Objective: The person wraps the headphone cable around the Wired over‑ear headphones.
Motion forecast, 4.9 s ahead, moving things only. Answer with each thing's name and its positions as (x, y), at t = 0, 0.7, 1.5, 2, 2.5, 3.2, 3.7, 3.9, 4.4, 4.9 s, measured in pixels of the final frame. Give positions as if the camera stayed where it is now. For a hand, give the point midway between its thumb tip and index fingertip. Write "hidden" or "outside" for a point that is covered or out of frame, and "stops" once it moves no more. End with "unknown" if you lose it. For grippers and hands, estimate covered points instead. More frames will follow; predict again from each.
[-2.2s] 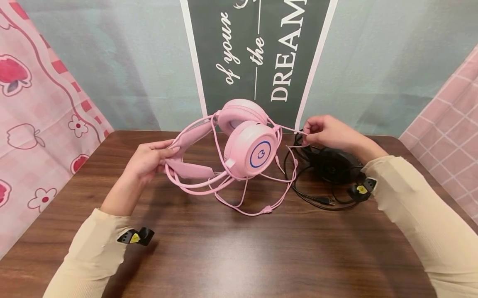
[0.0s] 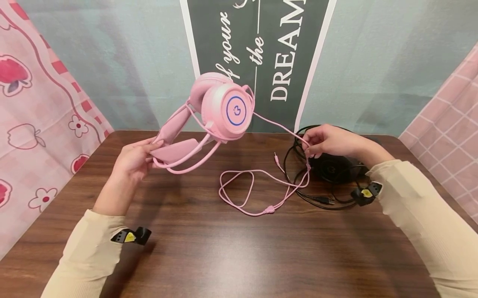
pink wired over-ear headphones: (208, 121) (197, 115) (190, 111) (197, 120) (205, 123) (211, 127) (221, 139) (225, 143) (234, 153) (239, 161)
left hand: (166, 140) (154, 138) (153, 143) (161, 144) (169, 142) (177, 140) (182, 139) (184, 139) (190, 140) (197, 143)
right hand: (312, 152) (318, 144) (319, 150) (308, 165) (300, 170) (290, 176) (288, 158) (289, 152) (291, 145) (292, 143)

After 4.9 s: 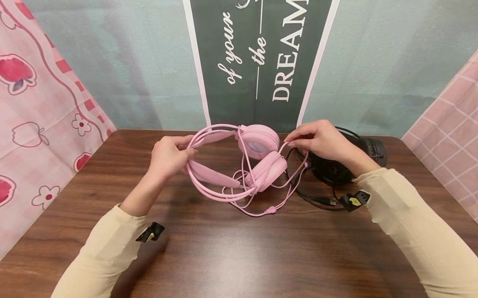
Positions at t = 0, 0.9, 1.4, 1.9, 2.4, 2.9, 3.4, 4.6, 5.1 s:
pink wired over-ear headphones: (240, 161) (246, 172) (247, 174) (244, 182) (239, 185) (242, 199) (248, 202) (250, 183) (247, 167)
left hand: (199, 143) (203, 155) (203, 157) (200, 160) (196, 161) (202, 166) (210, 167) (206, 159) (200, 156)
right hand: (294, 143) (290, 138) (295, 135) (303, 130) (305, 122) (307, 121) (299, 125) (301, 137) (304, 143)

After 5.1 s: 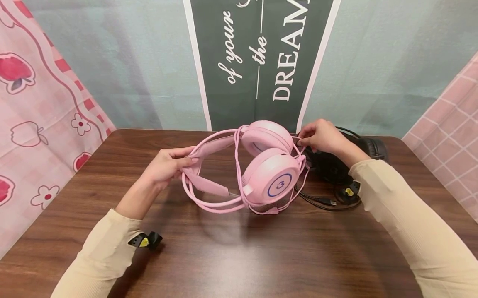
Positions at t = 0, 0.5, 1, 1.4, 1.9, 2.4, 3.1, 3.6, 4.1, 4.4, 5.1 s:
pink wired over-ear headphones: (247, 167) (239, 151) (221, 131) (218, 127) (217, 127) (219, 130) (210, 125) (200, 122) (201, 119) (196, 117) (197, 122)
left hand: (200, 156) (192, 151) (175, 147) (176, 146) (176, 146) (178, 147) (170, 146) (161, 145) stops
right hand: (305, 143) (310, 142) (314, 139) (314, 134) (314, 137) (318, 141) (332, 149) (333, 150) (332, 154) (328, 152) (316, 162)

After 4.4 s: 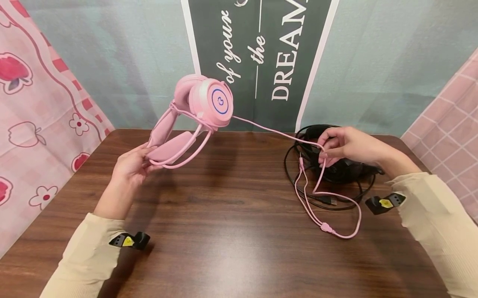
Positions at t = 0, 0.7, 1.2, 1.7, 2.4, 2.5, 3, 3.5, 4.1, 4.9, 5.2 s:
pink wired over-ear headphones: (194, 118) (195, 123) (201, 124) (206, 128) (214, 138) (216, 139) (221, 145) (226, 150) (230, 153) (232, 155) (235, 158)
left hand: (157, 145) (160, 145) (168, 144) (173, 144) (176, 141) (176, 140) (177, 137) (184, 136) (188, 136) (191, 138) (193, 140)
right hand: (327, 152) (314, 162) (304, 177) (295, 174) (297, 148) (299, 145) (303, 140) (287, 134) (273, 128) (270, 126) (269, 126)

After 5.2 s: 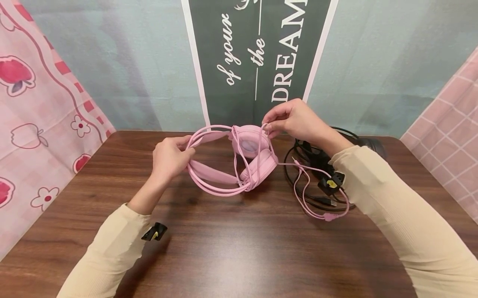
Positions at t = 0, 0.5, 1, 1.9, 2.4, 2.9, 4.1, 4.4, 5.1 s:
pink wired over-ear headphones: (235, 159) (238, 165) (237, 171) (229, 177) (234, 182) (239, 186) (241, 178) (237, 173) (224, 145)
left hand: (193, 141) (196, 147) (194, 151) (188, 155) (193, 157) (200, 159) (195, 157) (193, 156) (179, 150)
right hand: (269, 127) (269, 128) (276, 137) (289, 130) (289, 126) (286, 127) (287, 139) (290, 138) (299, 135)

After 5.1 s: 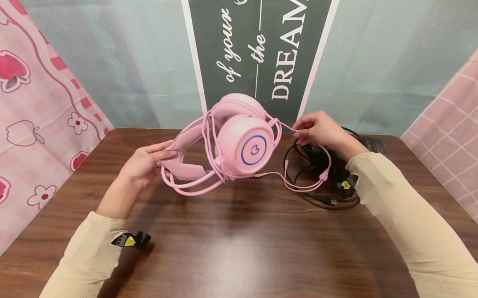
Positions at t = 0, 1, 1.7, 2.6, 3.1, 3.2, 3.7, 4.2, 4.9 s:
pink wired over-ear headphones: (224, 143) (216, 119) (215, 122) (218, 123) (220, 124) (221, 124) (225, 126) (228, 129) (234, 144)
left hand: (178, 148) (172, 146) (177, 147) (181, 147) (184, 146) (186, 146) (190, 145) stops
right hand: (299, 134) (306, 138) (302, 150) (296, 155) (285, 162) (283, 163) (276, 168) (280, 164) (286, 154)

